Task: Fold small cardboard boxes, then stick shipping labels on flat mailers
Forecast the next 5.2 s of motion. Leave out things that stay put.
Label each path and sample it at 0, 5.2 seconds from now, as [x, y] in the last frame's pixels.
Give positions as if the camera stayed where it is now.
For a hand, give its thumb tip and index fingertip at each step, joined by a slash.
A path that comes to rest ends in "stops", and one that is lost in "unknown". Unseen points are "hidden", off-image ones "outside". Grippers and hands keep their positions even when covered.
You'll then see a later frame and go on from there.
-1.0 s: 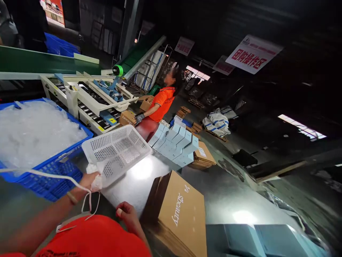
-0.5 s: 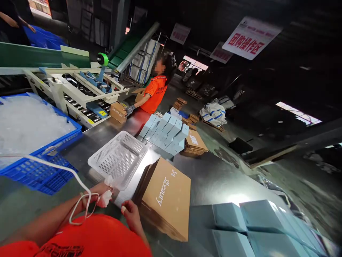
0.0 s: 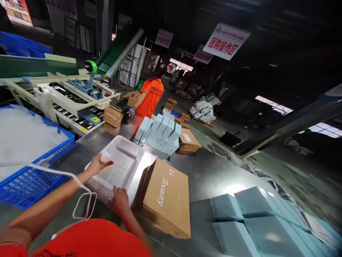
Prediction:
white plastic basket: [115, 168] [125, 164]
left hand: [114, 161]/[108, 160] [231, 220]/[216, 200]
right hand: [111, 200]/[113, 188] [223, 192]/[222, 188]

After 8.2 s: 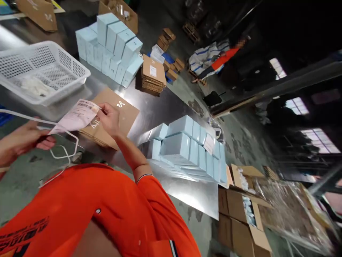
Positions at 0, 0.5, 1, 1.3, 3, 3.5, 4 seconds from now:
strip of shipping labels: [76, 116] [57, 122] [49, 122] [62, 119] [75, 119] [72, 123] [71, 131]
right hand: [90, 102]/[93, 109] [64, 108]/[71, 111] [56, 127]/[65, 122] [68, 110]/[72, 109] [94, 115]/[98, 117] [84, 121]/[87, 117] [105, 118]/[98, 119]

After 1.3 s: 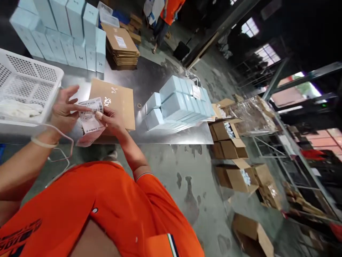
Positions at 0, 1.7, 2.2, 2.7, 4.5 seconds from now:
strip of shipping labels: [90, 121] [101, 117] [99, 122] [101, 128] [84, 152]
left hand: [88, 107]/[83, 104] [98, 128]/[92, 117] unknown
right hand: [91, 112]/[92, 110] [116, 107]/[116, 108] [108, 115]/[106, 112] [120, 107]/[115, 110] [115, 108]/[111, 105]

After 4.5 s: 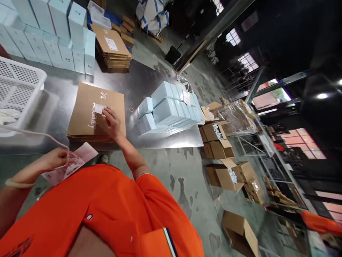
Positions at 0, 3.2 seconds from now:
strip of shipping labels: [68, 164] [95, 126]
flat brown cardboard mailer: [98, 111] [176, 100]
white shipping label: [100, 110] [177, 105]
left hand: [77, 163]/[74, 164] [98, 129]/[85, 107]
right hand: [104, 115]/[100, 112] [194, 105]/[202, 101]

